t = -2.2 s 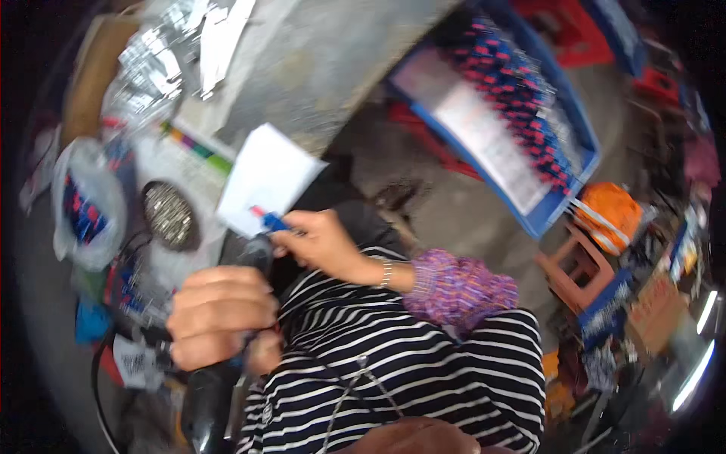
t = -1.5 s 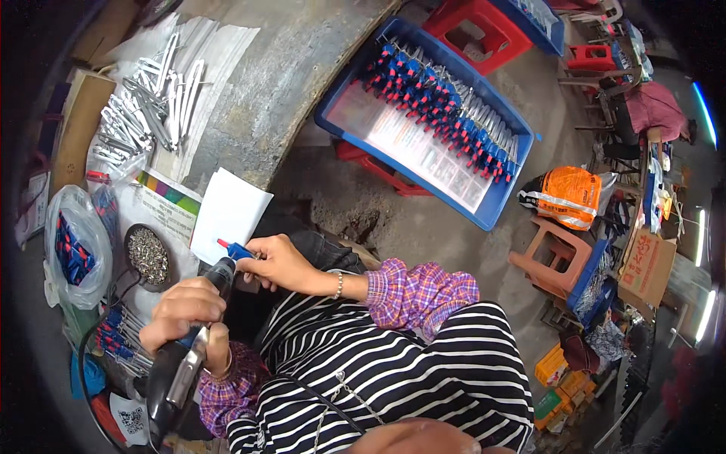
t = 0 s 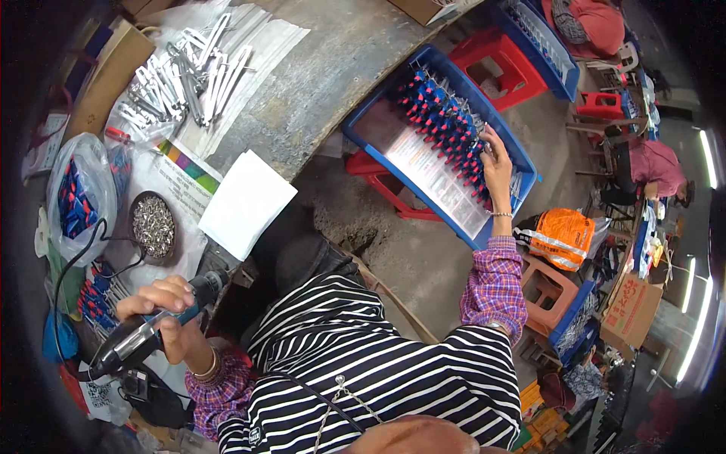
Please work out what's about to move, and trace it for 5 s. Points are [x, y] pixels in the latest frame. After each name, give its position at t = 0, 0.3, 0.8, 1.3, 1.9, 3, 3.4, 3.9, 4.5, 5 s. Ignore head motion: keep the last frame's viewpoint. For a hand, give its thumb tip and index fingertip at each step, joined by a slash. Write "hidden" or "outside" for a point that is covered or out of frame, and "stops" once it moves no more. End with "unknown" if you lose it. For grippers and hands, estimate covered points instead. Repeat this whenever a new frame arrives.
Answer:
black electric screwdriver: [157, 326] [156, 334] [157, 398] [179, 407] [160, 416] [175, 341] [175, 333] [194, 333] [192, 338] [182, 333]
blue and red drawing compass: hidden hidden [115, 356] [129, 350] [93, 379] [243, 246] stops
left hand: [168, 327]/[145, 306] [171, 330]/[148, 312] [197, 388]/[162, 372] [203, 402]/[179, 390] [190, 418]/[163, 401] [231, 346]/[178, 321] [230, 342]/[181, 317] [243, 333]/[213, 332] [248, 321]/[207, 320] [241, 335]/[188, 317]
right hand: [483, 156]/[482, 136] [490, 157]/[492, 143] [324, 199]/[315, 196] [169, 306]/[157, 305] [161, 321]/[144, 307] [256, 257]/[260, 265] stops

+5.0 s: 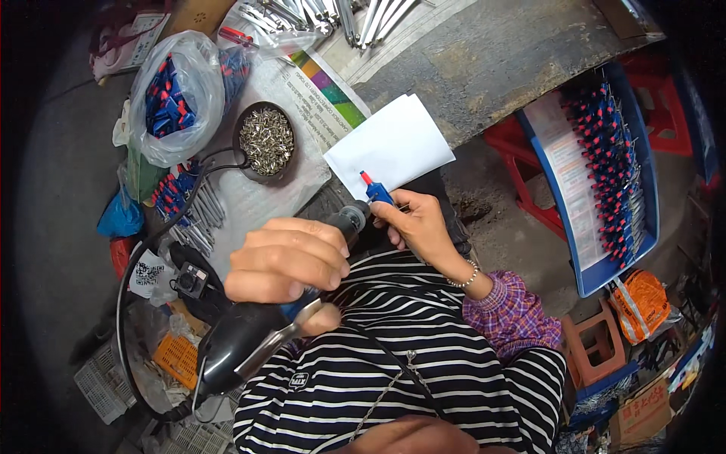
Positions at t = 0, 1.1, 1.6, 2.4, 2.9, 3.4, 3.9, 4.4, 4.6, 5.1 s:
black electric screwdriver: [281, 297] [285, 284] [283, 288] [307, 293] [297, 300] [297, 221] [301, 220] [302, 208] [296, 214] [292, 223]
blue and red drawing compass: [383, 202] [383, 203] [383, 203] [382, 202] [386, 199] [384, 245] [371, 247] [372, 227] [361, 228] [623, 196]
left hand: [352, 315]/[297, 287] [342, 323]/[289, 284] [340, 326]/[288, 288] [378, 292]/[329, 277] [374, 294]/[322, 270] [347, 234]/[320, 194] [343, 239]/[321, 192] [344, 219]/[321, 176] [329, 221]/[312, 181] [318, 225]/[304, 190]
right hand: [376, 208]/[375, 216] [375, 210]/[375, 219] [375, 211]/[374, 220] [373, 209]/[371, 216] [376, 205]/[376, 216] [376, 249]/[369, 251] [363, 257]/[359, 259] [365, 240]/[370, 228] [357, 247]/[361, 233] [610, 207]/[622, 181]

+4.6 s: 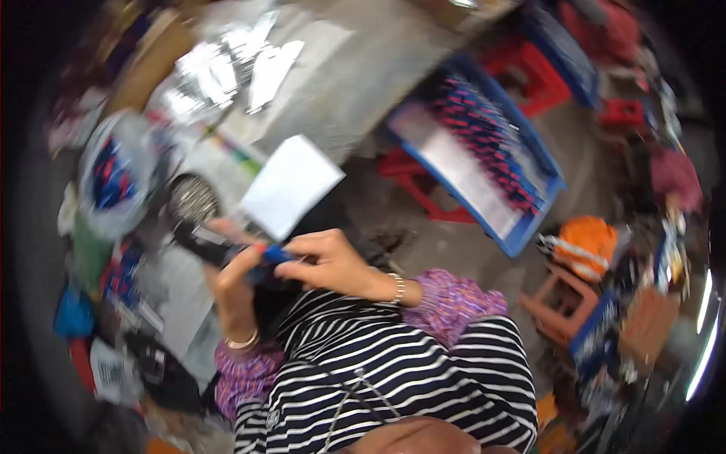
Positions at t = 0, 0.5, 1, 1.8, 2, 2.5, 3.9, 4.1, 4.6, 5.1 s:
black electric screwdriver: [227, 254] [225, 263] [216, 273] [214, 279] [214, 284] [198, 324] [204, 369] [199, 382] [183, 355] [191, 299]
blue and red drawing compass: [281, 257] [495, 150] [534, 149] [519, 161] [518, 161] hidden hidden hidden hidden hidden
blue and red drawing compass: hidden hidden hidden hidden hidden hidden hidden [156, 329] [327, 204] [344, 239]
left hand: [254, 252]/[234, 225] [246, 259]/[229, 234] [224, 263]/[210, 246] [226, 272]/[213, 256] [229, 275]/[214, 259] [225, 323]/[207, 303] [234, 371]/[213, 354] [228, 394]/[208, 369] [213, 367]/[186, 338] [238, 302]/[196, 273]
right hand: [283, 273]/[283, 263] [487, 164]/[488, 140] [531, 154]/[532, 138] [518, 167]/[520, 154] [518, 163]/[520, 151] [503, 170]/[499, 158] [155, 303]/[150, 298] [168, 325]/[159, 319] [343, 204]/[341, 175] [332, 229]/[323, 227]

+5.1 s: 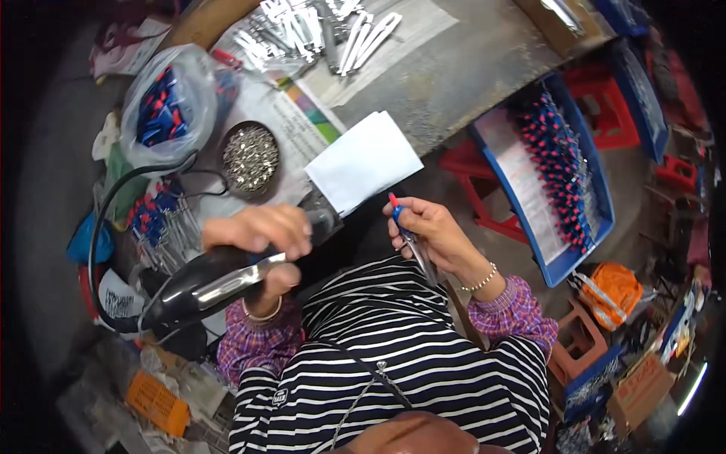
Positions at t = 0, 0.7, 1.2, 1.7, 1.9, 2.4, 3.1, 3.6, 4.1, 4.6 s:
black electric screwdriver: [240, 270] [271, 274] [282, 272] [304, 278] [297, 277] [284, 279] [321, 270] [321, 257] [248, 272] [238, 275]
blue and red drawing compass: [406, 229] [365, 211] [363, 211] [360, 211] [360, 211] [360, 211] [361, 211] [352, 205] [386, 203] [588, 210]
left hand: [297, 284]/[251, 241] [332, 286]/[292, 249] [341, 299]/[300, 262] [368, 289]/[334, 263] [366, 285]/[326, 257] [339, 291]/[288, 269] [386, 281]/[359, 253] [364, 271]/[329, 246] [236, 296]/[210, 263] [252, 278]/[227, 252]
right hand: [398, 217]/[386, 212] [355, 214]/[355, 223] [356, 216]/[354, 223] [352, 216]/[350, 225] [353, 217]/[352, 226] [352, 214]/[350, 223] [355, 217]/[353, 229] [344, 213]/[343, 224] [371, 223]/[374, 200] [574, 210]/[583, 192]

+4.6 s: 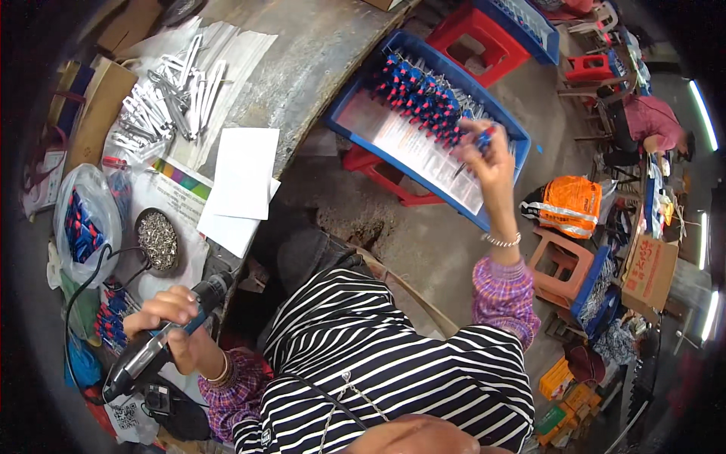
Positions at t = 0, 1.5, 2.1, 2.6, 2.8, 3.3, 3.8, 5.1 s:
black electric screwdriver: [165, 338] [166, 354] [165, 354] [166, 348] [168, 349] [169, 350] [185, 345] [193, 400]
folded white paper: [245, 174] [246, 173] [246, 176] [251, 175] [246, 177] [249, 188] [232, 209] [237, 204]
left hand: [175, 337]/[151, 323] [192, 342]/[170, 331] [185, 346]/[167, 331] [192, 338]/[171, 326] [192, 341]/[171, 326] [194, 341]/[172, 327] [216, 339]/[188, 328] [216, 400]/[198, 388]
right hand: [464, 149]/[467, 127] [273, 149]/[263, 117] [292, 191]/[251, 175] [285, 188]/[263, 179] [279, 197]/[256, 189] [271, 164]/[257, 136] [259, 201]/[226, 192] [155, 333]/[135, 330]

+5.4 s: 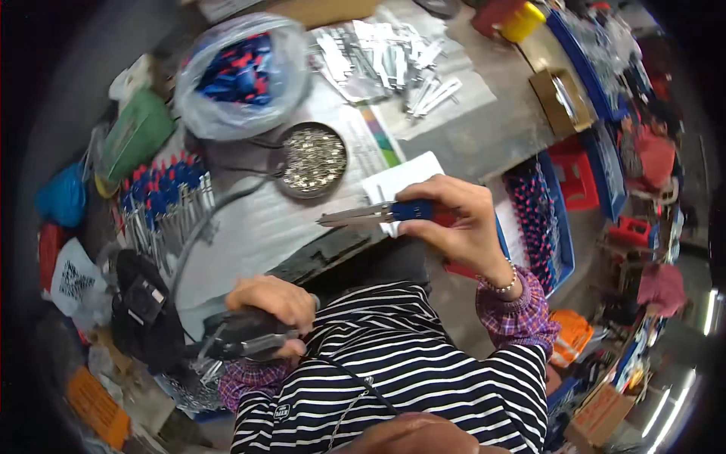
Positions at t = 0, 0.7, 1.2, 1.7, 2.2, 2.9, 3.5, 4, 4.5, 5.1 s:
black electric screwdriver: [259, 334] [384, 239] [389, 248] [383, 243] [385, 239] [394, 263] [400, 251] [411, 250] [422, 265] [410, 263]
blue and red drawing compass: [397, 211] [405, 236] [395, 237] [451, 212] [449, 220] [387, 241] stops
left hand: [307, 353]/[289, 318] [414, 259]/[387, 219] [423, 267]/[405, 230] [419, 266]/[392, 225] [420, 260]/[401, 221] [427, 295]/[412, 255] [434, 294]/[416, 254] [447, 283]/[428, 256] [451, 279]/[435, 264] [439, 289]/[424, 252]
right hand: [405, 229]/[405, 200] [400, 241]/[390, 238] [389, 237]/[384, 245] [446, 214]/[444, 205] [441, 224]/[439, 216] [382, 243]/[377, 251] stops

